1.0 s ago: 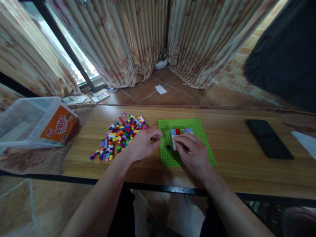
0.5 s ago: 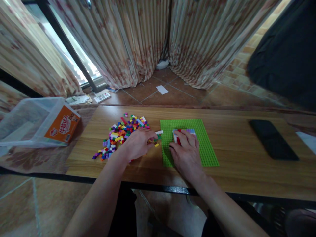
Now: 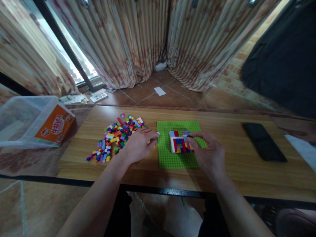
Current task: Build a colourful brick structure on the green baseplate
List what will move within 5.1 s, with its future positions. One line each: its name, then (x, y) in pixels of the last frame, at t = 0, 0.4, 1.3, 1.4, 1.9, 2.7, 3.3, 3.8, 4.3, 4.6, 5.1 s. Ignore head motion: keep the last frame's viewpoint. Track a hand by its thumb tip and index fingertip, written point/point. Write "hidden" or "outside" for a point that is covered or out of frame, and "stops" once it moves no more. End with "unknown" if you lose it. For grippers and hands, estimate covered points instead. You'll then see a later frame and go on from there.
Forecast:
small dark blue brick: (189, 136) (181, 142) stops
left hand: (155, 141)/(158, 141) (164, 145)/(167, 144) (172, 150)/(179, 147) (173, 150)/(179, 148) (174, 150)/(179, 148) (174, 150)/(178, 147) (170, 144)/(175, 140) (135, 138)/(140, 139) (134, 133)/(140, 134) stops
right hand: (188, 138)/(188, 137) (184, 144)/(180, 143) (182, 144)/(177, 144) (182, 145)/(176, 143) (186, 141)/(184, 138) (183, 141)/(183, 141) (190, 135)/(188, 138) (192, 134)/(191, 137) (148, 158)/(141, 154) (143, 156)/(138, 151) (147, 156)/(145, 153)

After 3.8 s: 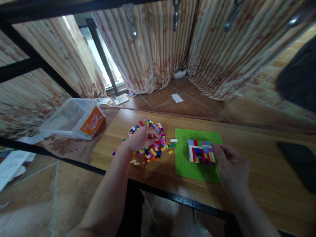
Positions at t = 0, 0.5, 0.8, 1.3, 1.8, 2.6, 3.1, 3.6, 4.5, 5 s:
small dark blue brick: hidden hidden hidden hidden (166, 154) (177, 150) (210, 144) (199, 152) (199, 150) (198, 149)
left hand: (154, 140)/(159, 142) (155, 136)/(160, 138) (154, 136)/(159, 138) (154, 135)/(159, 138) (161, 139)/(165, 140) (179, 148)/(181, 149) (170, 152)/(167, 154) (173, 153)/(174, 152) (194, 160)/(197, 156) (194, 160)/(197, 157)
right hand: (214, 144)/(212, 147) (167, 162)/(160, 156) (161, 159)/(157, 153) (165, 159)/(162, 156) (168, 155)/(164, 152) (178, 154)/(176, 143) (210, 146)/(210, 143) (201, 156)/(197, 157) (202, 155)/(199, 154) (207, 154)/(203, 155)

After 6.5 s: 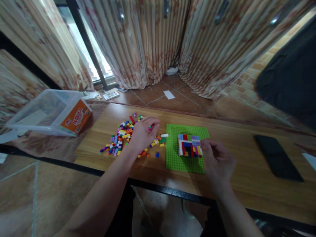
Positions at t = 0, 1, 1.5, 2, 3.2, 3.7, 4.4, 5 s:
small yellow brick: (162, 145) (162, 145) (162, 145) hidden (185, 151) (187, 148) stops
left hand: (158, 125)/(161, 125) (155, 124)/(158, 124) (160, 131)/(164, 133) (160, 145)/(162, 147) (187, 151)/(188, 142) (178, 144)/(180, 143) (178, 149)/(182, 150) (179, 148)/(188, 149)
right hand: (204, 142)/(200, 145) (157, 158)/(155, 157) (165, 158)/(160, 154) (161, 155)/(159, 154) (185, 156)/(182, 149) (189, 150)/(185, 146) (187, 150)/(185, 146) (190, 150)/(188, 143)

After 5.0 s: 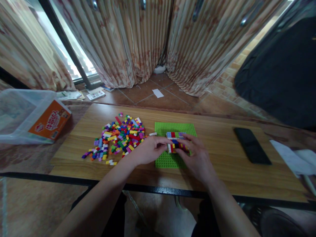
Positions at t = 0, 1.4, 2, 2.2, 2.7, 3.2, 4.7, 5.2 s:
small magenta brick: hidden hidden hidden hidden hidden hidden (160, 139) (183, 145)
left hand: (167, 147)/(175, 147) (165, 149)/(176, 146) (161, 139)/(171, 130) (145, 127)/(152, 118) (138, 123)/(145, 119) (123, 120)/(129, 118) (127, 121)/(132, 119) (163, 142)/(169, 142)
right hand: (178, 148)/(175, 141) (186, 143)/(181, 142) (185, 142)/(181, 140) (169, 151)/(164, 150) (148, 154)/(142, 152) (147, 153)/(144, 152) (157, 142)/(157, 139) (185, 146)/(184, 146)

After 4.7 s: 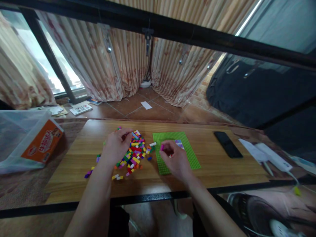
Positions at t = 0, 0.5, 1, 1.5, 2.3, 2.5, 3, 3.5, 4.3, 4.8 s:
small magenta brick: (162, 147) (183, 150) (182, 151) (177, 155) stops
left hand: (131, 134)/(135, 132) (164, 150)/(169, 150) (167, 151)/(172, 150) (167, 152)/(172, 150) (171, 153)/(174, 154) (171, 154)/(175, 153) (171, 154)/(174, 154) (170, 154)/(175, 154) (171, 154)/(173, 153) (172, 153)/(171, 149)
right hand: (161, 150)/(160, 147) (183, 151)/(182, 151) (182, 153)/(178, 152) (178, 155)/(175, 154) (179, 154)/(176, 153) (180, 153)/(176, 153) (179, 153)/(176, 153) (179, 153)/(175, 153) (178, 153)/(176, 151) (179, 152)/(179, 148)

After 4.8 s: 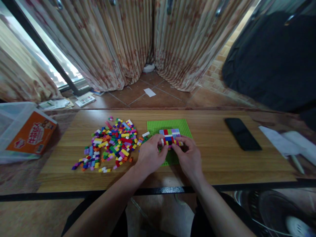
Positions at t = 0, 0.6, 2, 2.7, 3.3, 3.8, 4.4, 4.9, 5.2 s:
small black and white brick piece: hidden hidden hidden hidden hidden hidden (140, 139) (147, 132) (150, 133)
left hand: (166, 146)/(165, 140) (166, 145)/(164, 140) (130, 121)/(132, 118) (100, 115)/(101, 113) (99, 117)/(100, 116) (102, 118)/(104, 116) (135, 134)/(138, 137) (148, 132)/(148, 136) (149, 131)/(148, 135)
right hand: (174, 144)/(175, 140) (174, 143)/(174, 139) (158, 154)/(155, 151) (139, 156)/(136, 151) (124, 161)/(122, 154) (128, 160)/(123, 151) (138, 145)/(141, 136) (151, 136)/(149, 131) (150, 136)/(147, 137)

